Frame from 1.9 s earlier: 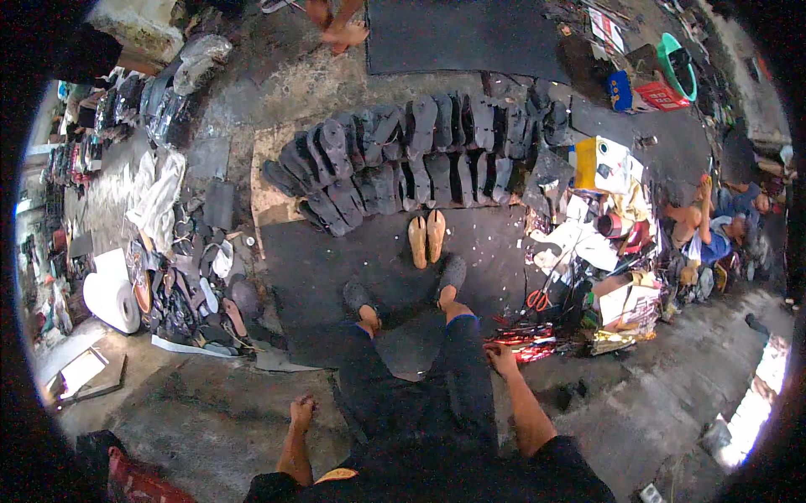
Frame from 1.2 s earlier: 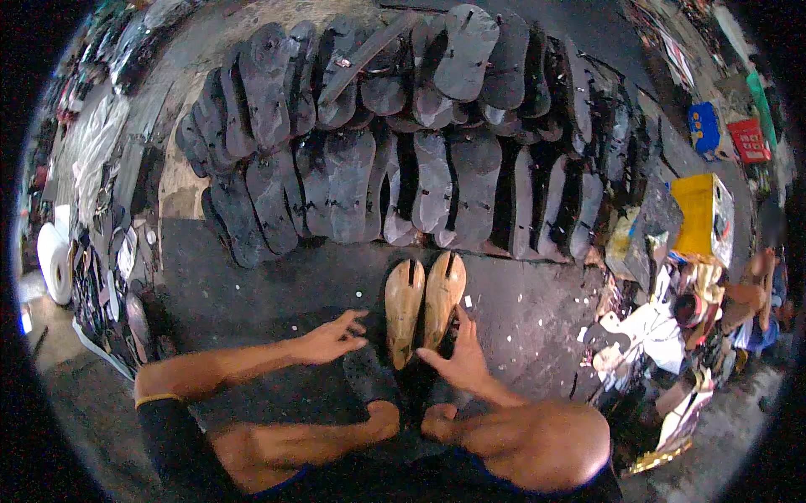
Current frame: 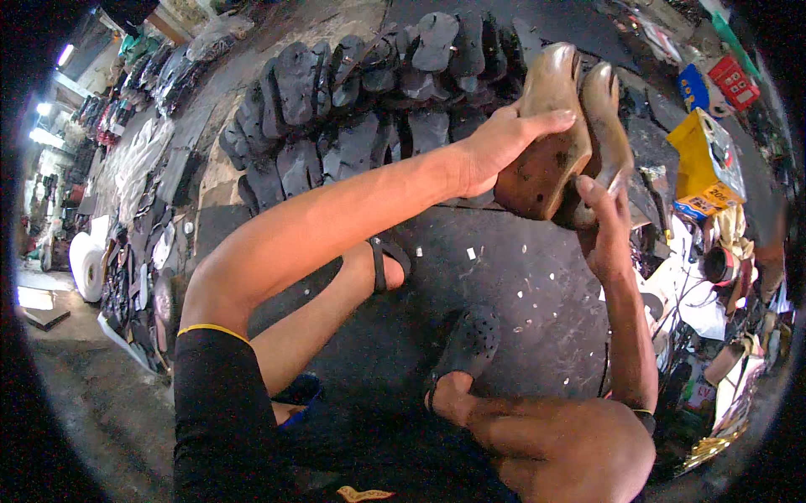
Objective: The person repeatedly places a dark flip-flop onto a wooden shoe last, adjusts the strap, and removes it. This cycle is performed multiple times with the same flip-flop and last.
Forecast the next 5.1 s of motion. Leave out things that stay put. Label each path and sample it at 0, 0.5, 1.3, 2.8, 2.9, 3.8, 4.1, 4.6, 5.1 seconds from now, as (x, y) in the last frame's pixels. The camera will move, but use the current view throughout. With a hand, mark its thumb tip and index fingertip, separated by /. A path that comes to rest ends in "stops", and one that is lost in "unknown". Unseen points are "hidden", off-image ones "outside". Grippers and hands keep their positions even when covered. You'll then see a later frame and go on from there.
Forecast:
wooden shoe last: (544, 136) hidden (390, 304) (417, 259) (416, 257) (412, 244) stops
wooden shoe last: (603, 141) hidden (471, 291) (459, 247) (460, 245) (451, 241) stops
dark brown flip-flop: (515, 166) (515, 166) (515, 166) (515, 166) (515, 166) (549, 175) (432, 263) (452, 354) (440, 332)

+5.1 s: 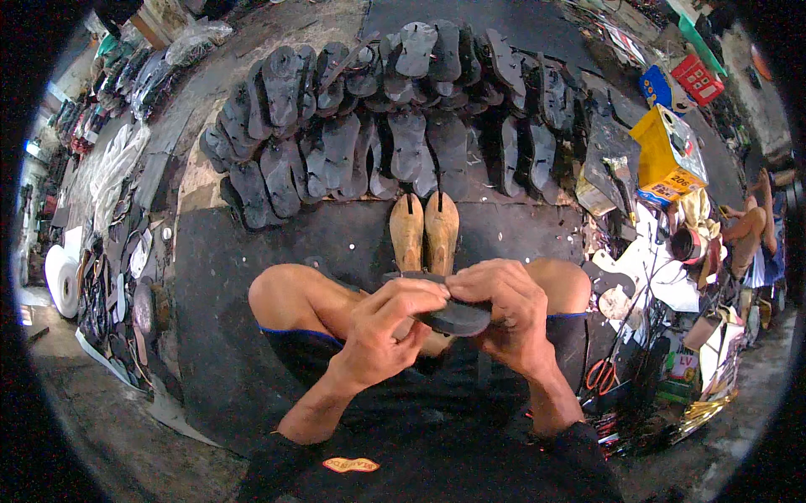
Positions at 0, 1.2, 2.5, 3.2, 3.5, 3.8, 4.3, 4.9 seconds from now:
wooden shoe last: (441, 233) (388, 293) (389, 367) (428, 316) (445, 283) (453, 302) (415, 265) (481, 228)
dark brown flip-flop: (438, 306) (305, 248) (407, 347) (448, 294) (418, 268) (416, 287) (393, 241) (364, 231)
left hand: (427, 317)/(438, 298) (276, 215)/(266, 175) (353, 363)/(406, 358) (426, 354)/(422, 314) (405, 305)/(408, 308) (398, 328)/(408, 327) (387, 270)/(434, 256) (332, 259)/(398, 246)
right hand: (460, 318)/(455, 278) (437, 345)/(444, 289) (448, 378)/(441, 399) (445, 351)/(439, 332) (428, 375)/(459, 288) (465, 369)/(438, 315) (409, 354)/(461, 263) (466, 238)/(493, 209)

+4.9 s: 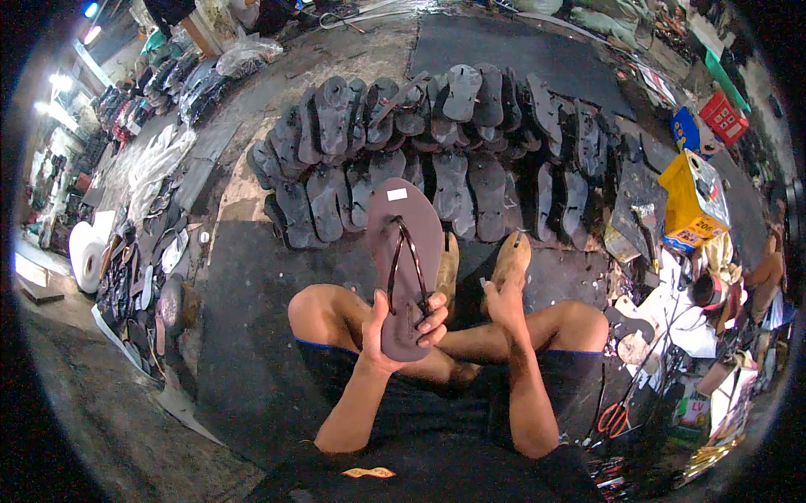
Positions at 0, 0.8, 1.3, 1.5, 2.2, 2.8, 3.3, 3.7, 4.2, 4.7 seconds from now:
wooden shoe last: (447, 274) (447, 274) (447, 274) (447, 274) (447, 274) (447, 274) (439, 270) (425, 330) (421, 329) (416, 325)
dark brown flip-flop: (404, 267) (203, 225) (217, 304) (223, 293) stops
dark brown flip-flop: (574, 207) (576, 190) (577, 181) (584, 214) (469, 339) (454, 343) (355, 264) (330, 253) (377, 266) (407, 303)
left hand: (370, 288)/(432, 281) (231, 279)/(229, 270) (232, 300)/(234, 305) (244, 275)/(238, 269) (449, 356)/(457, 337) (448, 360)/(451, 340) (326, 233)/(340, 195) (312, 221)/(299, 190) (351, 233)/(367, 207) (402, 327)/(430, 324)
right hand: (494, 277)/(521, 250) (549, 237)/(572, 210) (620, 193)/(632, 185) (609, 254)/(619, 238) (488, 347)/(491, 308) (471, 350)/(471, 318) (430, 302)/(457, 267) (463, 391)/(468, 329) (442, 387)/(453, 329) (425, 380)/(439, 336)

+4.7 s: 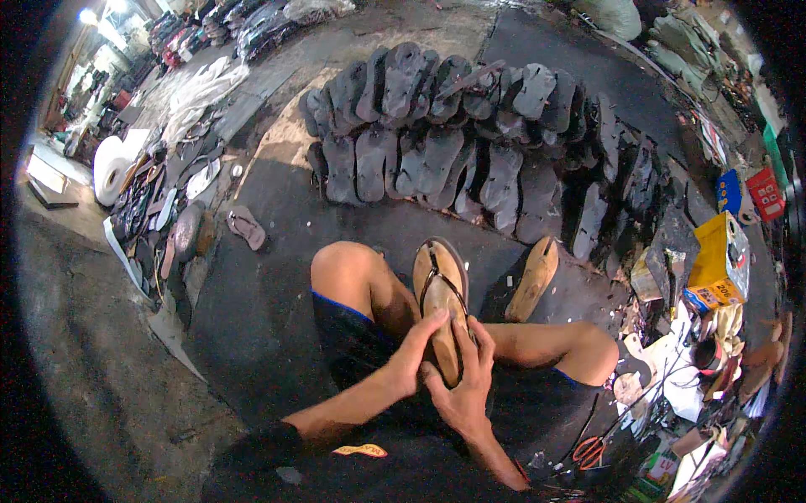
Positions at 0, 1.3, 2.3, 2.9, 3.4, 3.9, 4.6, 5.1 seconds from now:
wooden shoe last: (442, 308) (515, 321) (456, 271) (534, 267) (508, 250) stops
dark brown flip-flop: (441, 283) (490, 303) (457, 224) (455, 243) (455, 243) (451, 236) (471, 309) (204, 228)
left hand: (427, 306)/(452, 311) (464, 334)/(462, 335) (412, 269)/(424, 256) (386, 223)/(378, 204) (401, 225)/(393, 206) (411, 242)/(390, 215) (408, 326)/(412, 299) (212, 249)/(214, 252)
right hand: (435, 365)/(462, 325) (478, 397)/(491, 340) (432, 343)/(492, 286) (524, 290)/(550, 260) (497, 272)/(524, 258) (457, 285)/(469, 268) (483, 288)/(516, 239) (577, 245)/(607, 245)

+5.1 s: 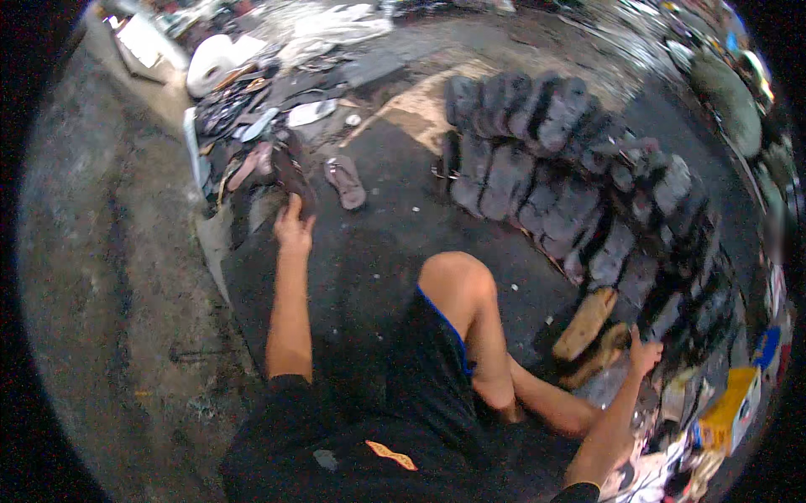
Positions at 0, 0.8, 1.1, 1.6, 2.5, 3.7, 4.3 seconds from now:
wooden shoe last: (600, 356) (600, 356) (600, 356) (600, 356) (600, 356) (540, 368) (533, 353)
dark brown flip-flop: (292, 174) (339, 221) stops
dark brown flip-flop: (664, 321) (646, 324) (660, 334) (585, 404) (587, 410) (527, 262) (538, 314)
left hand: (290, 197)/(288, 199) (355, 202)/(352, 188) (396, 199)/(388, 178) (554, 400)/(585, 403) (546, 406)/(577, 397) (533, 244)/(531, 199) (553, 297)/(561, 275)
right hand: (630, 329)/(654, 339) (629, 323)/(656, 327) (647, 337)/(659, 334) (572, 417)/(606, 383) (562, 416)/(597, 387) (555, 422)/(568, 391) (522, 410)/(557, 388)

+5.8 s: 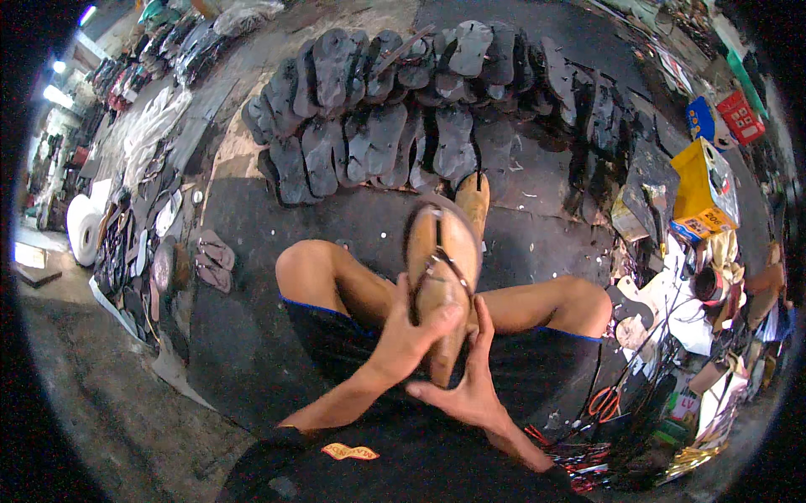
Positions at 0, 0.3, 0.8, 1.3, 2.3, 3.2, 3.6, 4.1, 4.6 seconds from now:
wooden shoe last: (474, 207) (474, 207) (474, 207) (474, 207) (474, 207) (474, 207) (474, 207) (474, 207) (449, 272)
wooden shoe last: (442, 289) (472, 302) (442, 289) (493, 263) (528, 229) stops
dark brown flip-flop: (435, 258) (439, 281) (414, 248) (370, 212) (193, 235) (209, 292) stops
dark brown flip-flop: (578, 184) (578, 184) (578, 184) (578, 184) (597, 177) (423, 267) (481, 316) (401, 223) (332, 213)
left hand: (446, 306)/(429, 272) (420, 321)/(433, 319) (439, 323)/(463, 309) (347, 228)/(395, 221) (220, 264)/(215, 260) (422, 295)/(413, 228) (457, 338)/(451, 308) (390, 245)/(392, 205) (312, 170)/(304, 139)
right hand: (418, 382)/(483, 300) (459, 386)/(467, 314) (429, 387)/(475, 285) (482, 306)/(534, 248) (583, 201)/(605, 178) (476, 292)/(478, 265) (484, 326)/(491, 290) (467, 239)/(492, 208) (477, 335)/(489, 274)

